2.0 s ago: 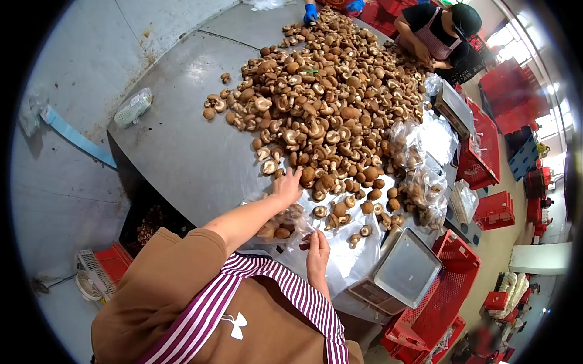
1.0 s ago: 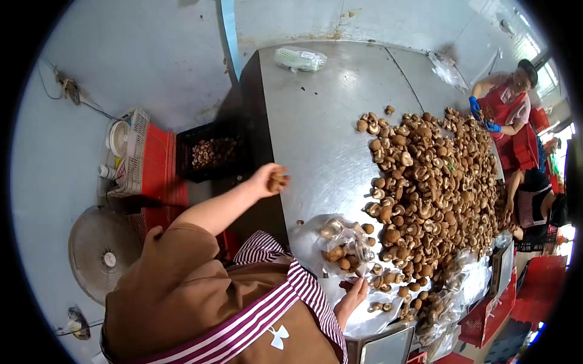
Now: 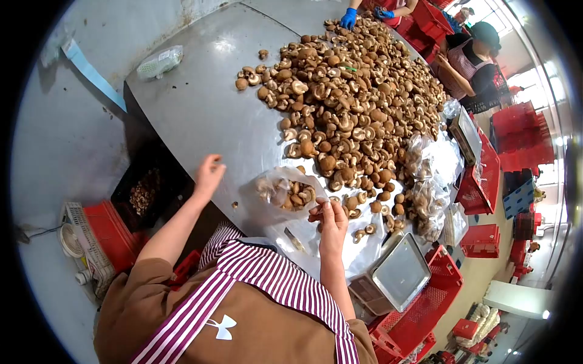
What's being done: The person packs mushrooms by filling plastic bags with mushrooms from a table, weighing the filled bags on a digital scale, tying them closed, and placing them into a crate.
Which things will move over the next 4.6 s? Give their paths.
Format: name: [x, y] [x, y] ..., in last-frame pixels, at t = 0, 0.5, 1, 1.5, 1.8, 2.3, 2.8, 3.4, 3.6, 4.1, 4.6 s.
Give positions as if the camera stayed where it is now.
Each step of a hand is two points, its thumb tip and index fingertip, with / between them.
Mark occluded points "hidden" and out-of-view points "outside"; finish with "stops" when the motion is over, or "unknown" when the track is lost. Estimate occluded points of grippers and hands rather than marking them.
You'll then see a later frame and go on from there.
clear plastic bag of mushrooms: [290, 193] [295, 196] [287, 191] [357, 186] [403, 191] stops
clear plastic bag: hidden hidden hidden hidden hidden [325, 263] [313, 253] [314, 248] [324, 238] [322, 227] [326, 233]
round brown mushroom: [307, 147] [305, 148] [275, 123] [253, 131] stops
left hand: [221, 166]/[217, 156] [294, 154]/[295, 142] [291, 157]/[292, 150] [328, 188]/[340, 177] [322, 199]/[329, 191] [311, 253]/[310, 247] [309, 229]/[308, 225] [313, 252]/[315, 248] [315, 249]/[316, 241] [309, 221]/[305, 222] [314, 224]/[328, 207]
right hand: [328, 204]/[319, 200] [333, 213]/[325, 207] [322, 197]/[317, 191] [436, 189]/[433, 181] [437, 198]/[438, 193] [354, 252]/[355, 249] [337, 259]/[340, 260] [327, 248]/[322, 252] [322, 241]/[321, 245] [331, 234]/[329, 239] [329, 226]/[331, 229]

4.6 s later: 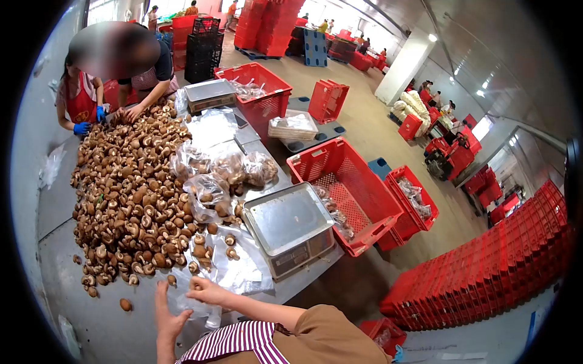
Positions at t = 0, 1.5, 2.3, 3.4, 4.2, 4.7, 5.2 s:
clear plastic bag: [193, 298] [173, 307] [161, 291] [155, 256] [157, 258] [170, 285] [172, 290]
left hand: [181, 306]/[167, 292] [149, 322]/[152, 314] [134, 301]/[138, 292] [127, 240]/[135, 244] [143, 250]/[143, 243] [149, 298]/[144, 284] [153, 306]/[151, 297]
right hand: [187, 294]/[194, 292] [191, 280]/[187, 282] [185, 270]/[177, 272] [156, 228]/[162, 227] [155, 242]/[157, 237] [189, 280]/[180, 271] [193, 280]/[185, 270]

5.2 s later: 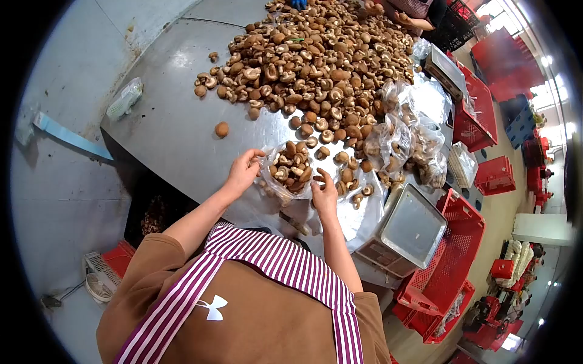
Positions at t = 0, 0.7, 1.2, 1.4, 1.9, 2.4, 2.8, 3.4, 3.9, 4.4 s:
clear plastic bag: [289, 171] [282, 172] [279, 167] [283, 171] [285, 173] [283, 173] [283, 175] [280, 173] [278, 181] [297, 176]
left hand: [256, 163]/[263, 156] [260, 169]/[265, 164] [259, 172]/[258, 170] [266, 167]/[261, 168] [269, 149]/[269, 152] [263, 169]/[269, 170] [255, 169]/[261, 171] [247, 168]/[253, 170] [252, 170]/[258, 171] [287, 209]/[295, 181]
right hand: [314, 185]/[318, 171] [296, 162]/[304, 156] [320, 157]/[325, 148] [349, 172]/[344, 165] [322, 180]/[321, 180] [299, 187]/[304, 182] [314, 177]/[321, 166] [313, 172]/[325, 168] [308, 179]/[309, 179] [334, 171]/[330, 149]

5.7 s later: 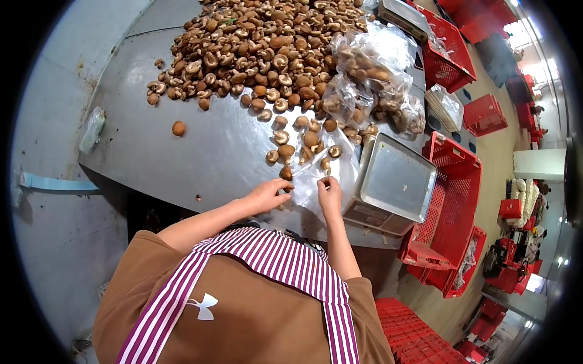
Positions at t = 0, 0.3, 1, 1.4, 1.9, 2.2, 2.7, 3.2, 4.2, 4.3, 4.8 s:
clear plastic bag: [308, 189] [284, 202] [249, 186] [231, 185] [227, 164] [211, 162] [209, 176] [220, 137] [263, 170] [264, 164] [249, 173]
left hand: [289, 198]/[291, 187] [287, 182]/[286, 178] [237, 188]/[240, 186] [202, 184]/[206, 183] [189, 165]/[196, 169] [185, 171]/[188, 171] [179, 179]/[182, 175] [206, 165]/[208, 157] [261, 169]/[258, 170] [255, 168]/[252, 169] [257, 171]/[258, 161]
right hand: [318, 183]/[321, 184] [291, 186]/[291, 185] [249, 157]/[243, 155] [246, 154]/[244, 149] [261, 144]/[261, 140] [232, 149]/[231, 130] [229, 153]/[226, 150] [249, 160]/[250, 164] [284, 170]/[289, 172] [290, 165]/[294, 166] [260, 167]/[266, 164]

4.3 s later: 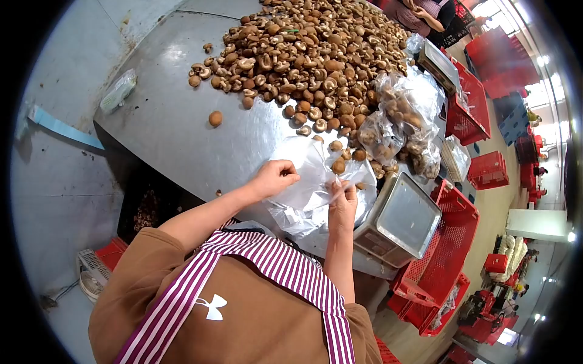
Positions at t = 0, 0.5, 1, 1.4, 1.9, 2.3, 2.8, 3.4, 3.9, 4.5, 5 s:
clear plastic bag: [308, 177] [294, 183] [290, 183] [288, 178] [300, 176] [297, 185] [298, 180] [266, 158] [227, 112] [279, 101] [280, 86]
left hand: [298, 179]/[294, 180] [301, 183]/[303, 173] [298, 183]/[298, 179] [301, 188]/[299, 183] [279, 171]/[276, 170] [272, 171]/[270, 145] [250, 165]/[254, 159] [221, 148]/[230, 146] [194, 92]/[206, 94] [261, 67]/[264, 76] [261, 56]/[264, 67]
right hand: [332, 184]/[336, 186] [307, 180]/[312, 178] [308, 182]/[310, 183] [305, 185]/[307, 185] [336, 184]/[336, 186] [326, 179]/[329, 185] [349, 183]/[347, 178] [318, 151]/[307, 144] [259, 115]/[250, 110] [323, 104]/[312, 101] [315, 83]/[307, 86]

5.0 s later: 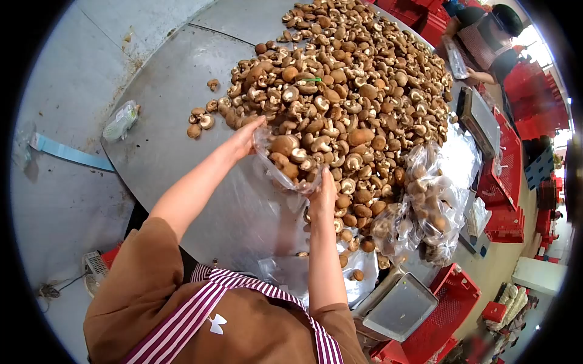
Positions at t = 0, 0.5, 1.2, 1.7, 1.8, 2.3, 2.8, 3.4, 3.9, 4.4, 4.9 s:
clear plastic bag: [288, 164] [284, 172] [276, 233] [275, 259] [275, 259] [279, 262] [280, 269] [276, 263] [276, 262] [276, 263] [302, 296]
left hand: [268, 118]/[272, 128] [293, 156]/[292, 150] [233, 215]/[240, 218] [240, 246]/[249, 231] [242, 249]/[249, 232] [252, 259]/[258, 238] [248, 253]/[252, 230] [244, 257]/[247, 235] [246, 259]/[250, 238] [239, 258]/[246, 248] [303, 333]/[317, 325]
right hand: [330, 169]/[321, 168] [303, 162]/[308, 152] [327, 253]/[326, 240] [325, 271]/[324, 262] [323, 273]/[324, 265] [301, 261]/[301, 251] [249, 298]/[246, 287] [268, 288]/[266, 281] [286, 268]/[292, 263] [326, 274]/[347, 263] [322, 283]/[350, 269]

